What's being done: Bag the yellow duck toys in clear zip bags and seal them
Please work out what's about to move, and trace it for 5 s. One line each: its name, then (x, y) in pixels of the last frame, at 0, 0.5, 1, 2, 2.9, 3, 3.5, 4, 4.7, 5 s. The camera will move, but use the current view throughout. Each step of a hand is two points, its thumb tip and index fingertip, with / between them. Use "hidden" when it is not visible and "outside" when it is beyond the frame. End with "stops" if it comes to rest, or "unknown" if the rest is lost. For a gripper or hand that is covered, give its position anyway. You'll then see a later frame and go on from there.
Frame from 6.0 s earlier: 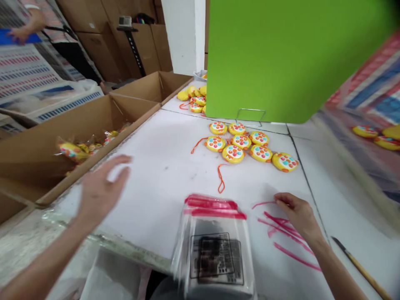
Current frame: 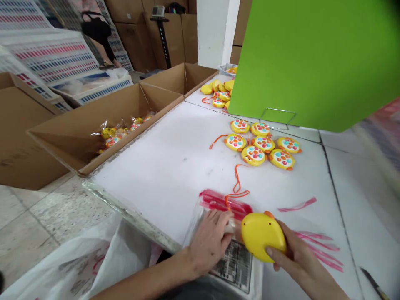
yellow duck toy: (263, 236) (249, 217) (243, 227) (233, 258) (239, 257) (238, 258) (234, 257) (121, 116) hidden hidden
yellow duck toy: (254, 155) (254, 155) (254, 155) (254, 155) (254, 155) (254, 155) (254, 155) (254, 155) (253, 167) (258, 196)
clear plastic bag: (230, 252) (231, 261) (219, 270) (235, 262) (235, 257) (233, 257) (229, 260) (118, 118) hidden hidden
left hand: (230, 234)/(235, 221) (240, 245)/(238, 246) (215, 212)/(217, 216) (219, 223)/(226, 229) (218, 220)/(220, 223) (218, 220)/(220, 223) (208, 220)/(212, 228) (108, 163)/(107, 152) (230, 239)/(232, 236) (229, 233)/(236, 229)
right hand: (267, 245)/(264, 219) (258, 230)/(255, 213) (255, 236)/(252, 212) (257, 216)/(255, 219) (256, 229)/(255, 226) (254, 227)/(253, 226) (262, 233)/(257, 239) (263, 172)/(258, 154) (255, 169)/(261, 173) (264, 192)/(258, 191)

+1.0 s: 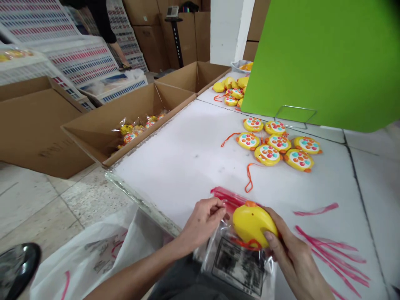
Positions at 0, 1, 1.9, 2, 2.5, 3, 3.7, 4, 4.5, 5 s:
yellow duck toy: (254, 225) (244, 255) (250, 254) (249, 255) (244, 253) (141, 111) hidden hidden hidden hidden
yellow duck toy: (267, 154) (267, 154) (267, 154) (267, 154) (267, 154) (267, 154) (265, 165) (271, 194) (266, 249) (252, 226)
clear plastic bag: (239, 258) (252, 254) (250, 251) (248, 251) (244, 253) (139, 111) hidden hidden hidden hidden
clear plastic bag: hidden hidden hidden hidden hidden (240, 239) (240, 239) (241, 243) (242, 254) (241, 259)
left hand: (226, 208)/(228, 212) (229, 219)/(237, 225) (228, 216)/(230, 219) (228, 216)/(230, 219) (218, 215)/(222, 223) (128, 154)/(128, 144) (240, 236)/(241, 233) (239, 230)/(246, 227) (245, 233)/(247, 234) (228, 228)/(231, 235)
right hand: (267, 235)/(264, 211) (269, 215)/(267, 218) (267, 228)/(266, 225) (265, 226)/(264, 225) (274, 233)/(268, 238) (276, 171)/(272, 153) (268, 167)/(274, 172) (278, 191)/(270, 190) (280, 261)/(263, 233) (262, 231)/(259, 208)

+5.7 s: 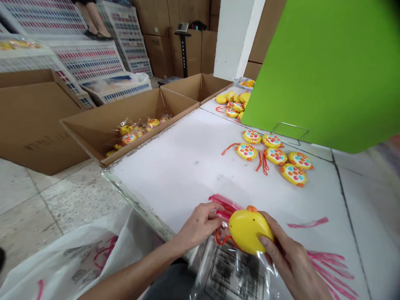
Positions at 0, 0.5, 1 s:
yellow duck toy: (251, 231) (240, 269) (237, 270)
left hand: (224, 220)/(228, 214) (230, 217)/(234, 216) (229, 226)/(231, 237)
right hand: (264, 241)/(262, 215) (248, 235)/(245, 244) (233, 221)/(229, 223)

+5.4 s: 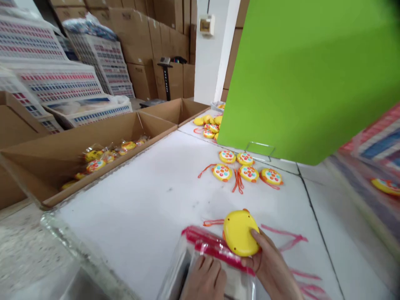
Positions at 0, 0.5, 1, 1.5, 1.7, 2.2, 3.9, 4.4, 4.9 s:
yellow duck toy: (241, 232) (246, 256) outside (236, 274) (231, 280) outside outside (119, 143) hidden
yellow duck toy: (271, 177) (271, 177) (271, 177) (271, 177) (271, 177) (271, 177) (271, 177) (271, 177) (265, 184)
clear plastic bag: hidden outside outside outside outside outside outside (119, 143) hidden
right hand: (249, 229)/(242, 222) (253, 271)/(253, 238) outside/(251, 294) (244, 296)/(242, 259) outside/(242, 262) (221, 285)/(217, 287) (267, 299)/outside (274, 184)/(277, 173) (267, 185)/(263, 182)

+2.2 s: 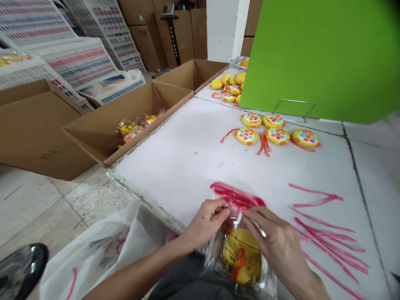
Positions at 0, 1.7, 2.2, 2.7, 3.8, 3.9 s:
yellow duck toy: (242, 256) (234, 245) (140, 110) hidden hidden hidden
yellow duck toy: (306, 138) (306, 138) (306, 138) (295, 143) (255, 215) (257, 218)
clear plastic bag: (239, 253) (234, 244) (140, 110) hidden hidden hidden
clear plastic bag: hidden hidden (236, 223) (239, 222) (243, 252) (240, 254)
left hand: (233, 210)/(234, 219) (216, 208)/(210, 212) unknown
right hand: (247, 219)/(242, 221) (289, 231)/(280, 234) (305, 143)/(310, 132) (298, 142)/(292, 141) (264, 224)/(260, 204) (269, 228)/(266, 205)

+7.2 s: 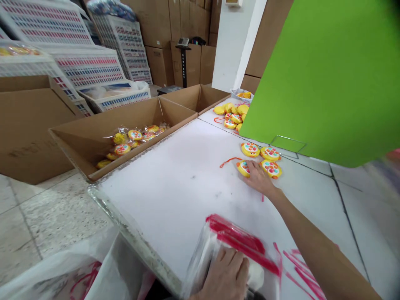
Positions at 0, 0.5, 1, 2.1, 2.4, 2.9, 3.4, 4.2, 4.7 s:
yellow duck toy: (246, 168) (273, 230) (284, 274) outside outside outside outside (239, 292) (128, 134)
clear plastic bag: (241, 271) (246, 297) outside outside outside outside (239, 297) (234, 289) (128, 134)
pink adhesive liner strip: hidden hidden hidden hidden hidden (277, 250) (290, 269) hidden hidden
left hand: (249, 282)/(249, 263) (245, 279)/(250, 277) (245, 272)/(250, 275) (235, 256)/(238, 259) (234, 263)/(237, 279) (229, 257)/(235, 265) (227, 252)/(227, 256) (213, 253)/(207, 261) unknown
right hand: (245, 175)/(244, 162) (280, 237)/(270, 218) (298, 279)/(283, 255) (250, 270)/(243, 271) (236, 255)/(230, 256) (293, 254)/(292, 253) (294, 269)/(289, 262) (281, 270)/(277, 282) (269, 172)/(270, 159)

